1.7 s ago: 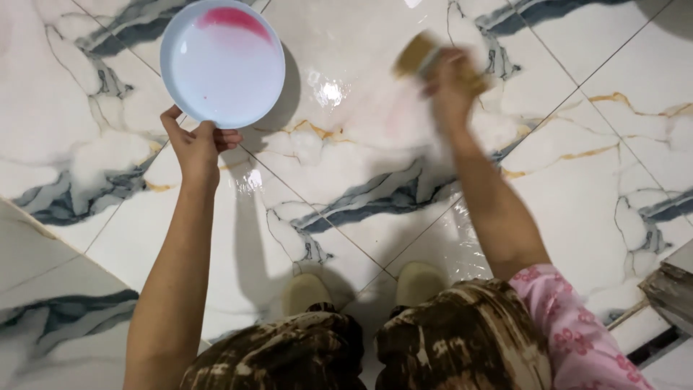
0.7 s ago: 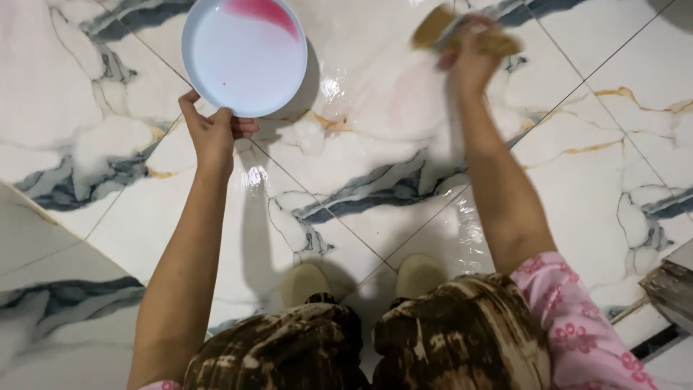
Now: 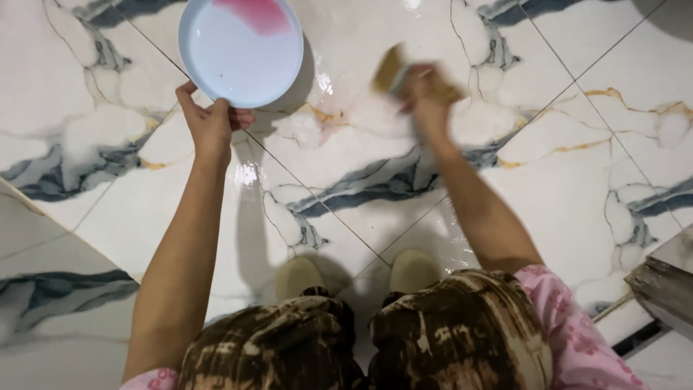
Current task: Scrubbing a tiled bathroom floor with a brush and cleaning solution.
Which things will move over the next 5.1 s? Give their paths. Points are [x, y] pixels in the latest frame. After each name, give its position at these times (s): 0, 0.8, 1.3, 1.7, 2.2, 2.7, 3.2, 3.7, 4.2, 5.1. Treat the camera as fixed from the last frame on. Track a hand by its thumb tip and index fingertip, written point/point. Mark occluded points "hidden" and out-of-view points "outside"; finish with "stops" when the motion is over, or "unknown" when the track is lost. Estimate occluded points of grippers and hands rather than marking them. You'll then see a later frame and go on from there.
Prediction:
light blue plastic plate: [240, 47] [268, 49] [289, 50] [331, 53] [371, 64] [377, 75] [385, 80] [374, 84] [385, 91] [404, 89]
wooden-handled paintbrush: [412, 79] [486, 119] [550, 128] [535, 139] [544, 128] [538, 130] [536, 132] [518, 127] [555, 107] [554, 101]
left hand: [224, 104]/[204, 85] [244, 102]/[228, 81] [263, 100]/[248, 78] [296, 99]/[283, 74] [328, 103]/[320, 73] [336, 111]/[326, 79] [341, 113]/[332, 80] [332, 119]/[323, 87] [340, 123]/[331, 88] [355, 122]/[345, 84]
right hand: [420, 73]/[416, 71] [489, 118]/[483, 113] [555, 123]/[550, 123] [538, 134]/[531, 133] [547, 124]/[535, 124] [537, 125]/[531, 125] [542, 129]/[536, 126] [526, 122]/[520, 121] [563, 97]/[566, 88] [561, 94]/[560, 89]

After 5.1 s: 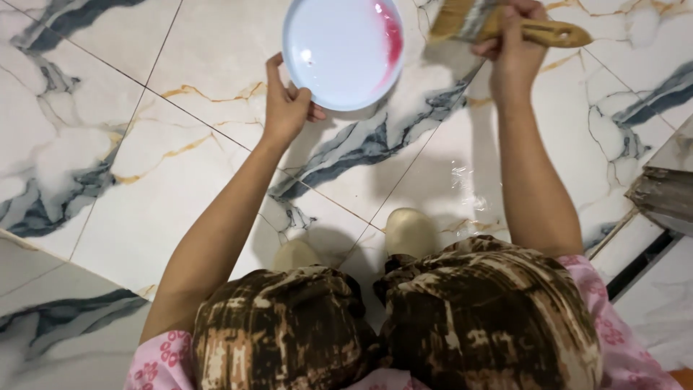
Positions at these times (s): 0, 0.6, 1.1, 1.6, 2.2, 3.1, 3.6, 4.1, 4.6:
light blue plastic plate: [343, 47] [308, 34] [296, 33] [287, 35] [282, 40] [288, 38] [290, 37] [291, 36] [292, 31]
wooden-handled paintbrush: [496, 23] [444, 85] [426, 85] [430, 85] [440, 83] [434, 114] [442, 109] [458, 102] [466, 89]
left hand: [303, 92]/[284, 55] [281, 81]/[254, 51] [273, 83]/[244, 54] [265, 86]/[238, 62] [258, 92]/[236, 67] [263, 88]/[243, 61] [264, 85]/[243, 58] stops
right hand: [501, 14]/[499, 9] [460, 69]/[448, 76] [441, 68]/[431, 73] [441, 77]/[439, 76] [454, 71]/[445, 74] [447, 103]/[441, 102] [454, 98]/[447, 100] [465, 87]/[458, 92] [474, 80]/[465, 86]

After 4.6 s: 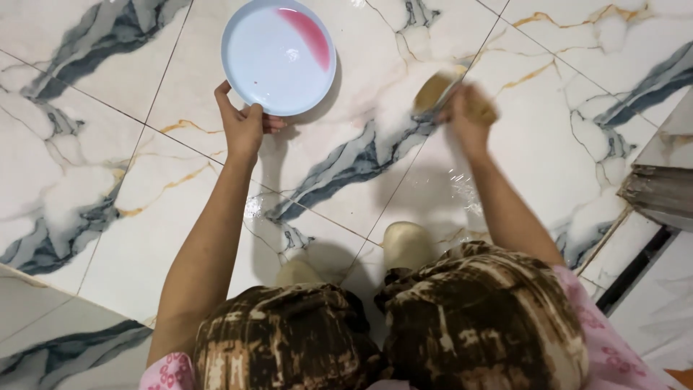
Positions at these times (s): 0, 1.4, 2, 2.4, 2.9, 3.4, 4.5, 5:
light blue plastic plate: [279, 57] [242, 57] [237, 64] [243, 59] [225, 59] [213, 62] [189, 84] [185, 88]
wooden-handled paintbrush: [452, 100] [365, 119] [390, 65] [355, 105] [339, 107] [325, 111] [323, 105] [323, 88]
left hand: [256, 106]/[235, 82] [230, 108]/[207, 88] [223, 114]/[199, 94] [230, 112]/[206, 92] [220, 114]/[195, 97] [211, 117]/[184, 99] [187, 135]/[159, 120] [182, 141]/[154, 124]
right hand: [458, 90]/[450, 97] [377, 102]/[371, 105] [397, 54]/[385, 65] [367, 86]/[360, 90] [348, 86]/[345, 89] [340, 94]/[333, 94] [332, 98]/[327, 101] [323, 80]/[318, 83]

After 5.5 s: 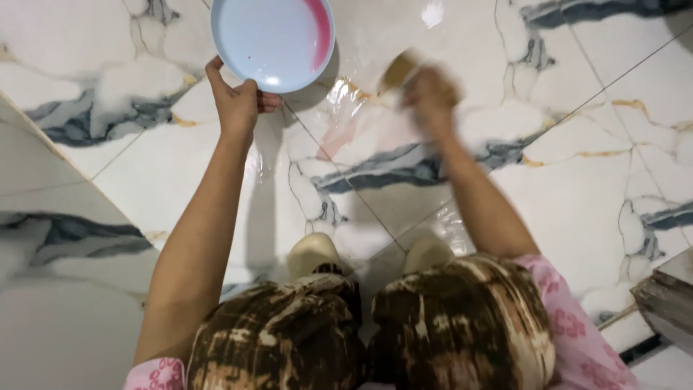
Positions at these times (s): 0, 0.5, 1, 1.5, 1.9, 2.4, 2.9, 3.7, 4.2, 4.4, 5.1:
light blue plastic plate: [273, 31] [259, 40] [225, 74] [240, 57] [260, 47] [290, 42] [304, 41] [442, 68] [525, 108] [526, 107] [520, 102]
wooden-handled paintbrush: [416, 79] [426, 68] [443, 105] [442, 132] [394, 155] [399, 118] [451, 104] [566, 129] [546, 148] [533, 152] [521, 155]
left hand: [250, 84]/[226, 57] [238, 90]/[216, 65] [203, 83]/[168, 65] [220, 82]/[199, 60] [238, 80]/[218, 55] [259, 83]/[242, 58] [269, 84]/[255, 56] [387, 89]/[385, 56] [469, 117]/[474, 85] [465, 112]/[463, 69] [323, 104]/[315, 46]
right hand: [418, 82]/[409, 81] [430, 66]/[419, 73] [445, 104]/[435, 113] [446, 131]/[439, 134] [411, 147]/[407, 146] [405, 109]/[397, 111] [459, 95]/[447, 103] [579, 122]/[584, 116] [568, 148]/[572, 145] [571, 172]/[564, 163] [554, 194]/[512, 198]

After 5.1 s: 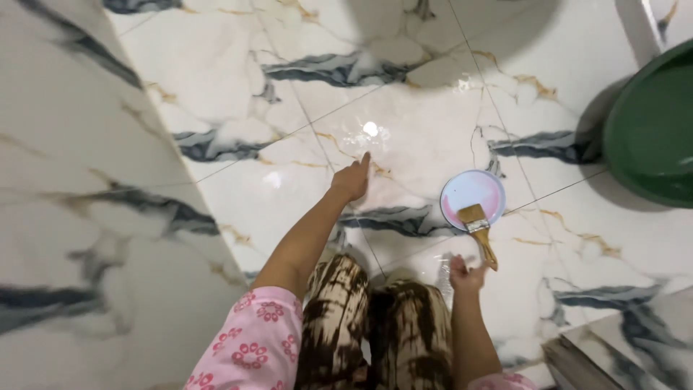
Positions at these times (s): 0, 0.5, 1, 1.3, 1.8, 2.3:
left hand: [362, 182]/[365, 152] [226, 246]/[194, 192] outside outside unknown
right hand: [493, 260]/[469, 258] [452, 212]/[441, 219] outside unknown

